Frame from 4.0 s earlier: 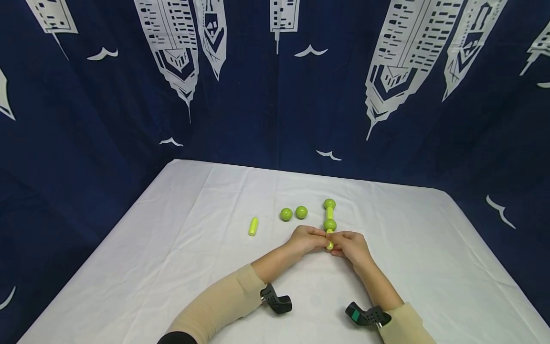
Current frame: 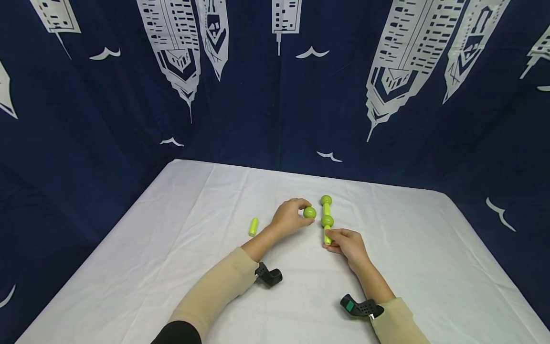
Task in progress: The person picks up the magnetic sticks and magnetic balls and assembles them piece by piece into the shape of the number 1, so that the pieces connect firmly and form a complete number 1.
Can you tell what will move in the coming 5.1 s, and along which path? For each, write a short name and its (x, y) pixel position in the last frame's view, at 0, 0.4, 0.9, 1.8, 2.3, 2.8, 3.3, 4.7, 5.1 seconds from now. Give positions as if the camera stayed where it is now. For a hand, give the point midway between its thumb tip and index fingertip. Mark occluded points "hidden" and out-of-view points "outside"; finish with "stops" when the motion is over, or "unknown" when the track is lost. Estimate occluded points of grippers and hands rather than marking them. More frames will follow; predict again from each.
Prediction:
green magnetic ball: (309, 213) (313, 220) (317, 227) (318, 246) (321, 250) (324, 249) (326, 248) stops
left hand: (318, 213) (322, 220) (325, 229) (326, 249) (329, 253) (331, 252) stops

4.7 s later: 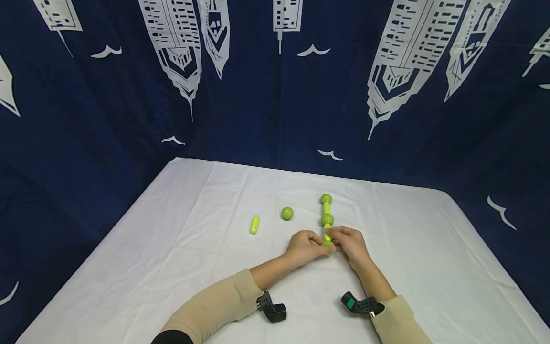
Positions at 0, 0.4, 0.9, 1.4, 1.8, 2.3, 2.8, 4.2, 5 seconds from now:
green magnetic stick-and-ball chain: (327, 219) (327, 219) (326, 216) (325, 211) stops
green magnetic ball: (327, 245) (327, 244) (327, 241) (326, 237) stops
left hand: (336, 248) (334, 247) (333, 245) (333, 236) (333, 233) (333, 232) (332, 234) (297, 225) (272, 214)

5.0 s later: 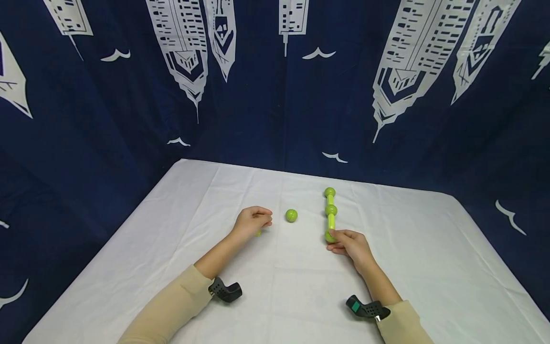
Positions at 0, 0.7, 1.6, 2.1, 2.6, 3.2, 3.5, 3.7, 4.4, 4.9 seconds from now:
lime green magnetic stick: (259, 232) (259, 232) (259, 226) (258, 225) (259, 226) (266, 229) (271, 234) (275, 238) (292, 245) (304, 250)
left hand: (277, 216) (262, 214) (265, 222) (264, 226) (264, 228) (272, 232) (277, 234) (281, 237) (299, 245) (310, 249)

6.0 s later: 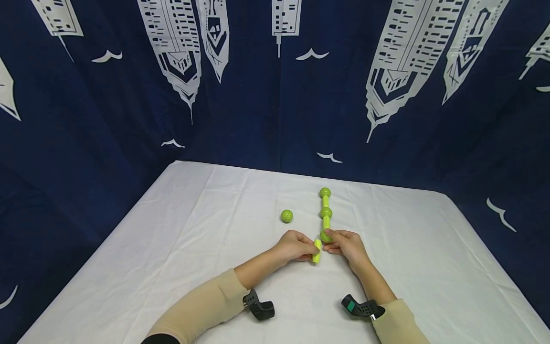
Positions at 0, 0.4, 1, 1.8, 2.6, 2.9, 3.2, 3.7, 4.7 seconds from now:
lime green magnetic stick: (316, 251) (321, 252) (325, 253) (326, 252) (327, 251) (327, 250) (326, 249) (325, 244) (325, 241)
left hand: (323, 251) (328, 252) (332, 252) (333, 251) (333, 251) (333, 250) (333, 248) (330, 243) (331, 243)

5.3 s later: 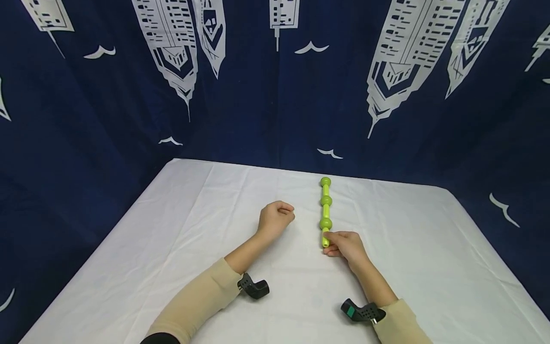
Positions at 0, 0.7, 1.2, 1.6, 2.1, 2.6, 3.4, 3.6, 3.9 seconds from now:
green magnetic ball: (287, 214) (287, 214) (287, 213) (287, 214) (287, 213) (287, 213) (295, 221) (297, 225) (303, 233)
left hand: (300, 214) (291, 212) (295, 210) (296, 212) (296, 213) (296, 213) (304, 221) (306, 225) (311, 234)

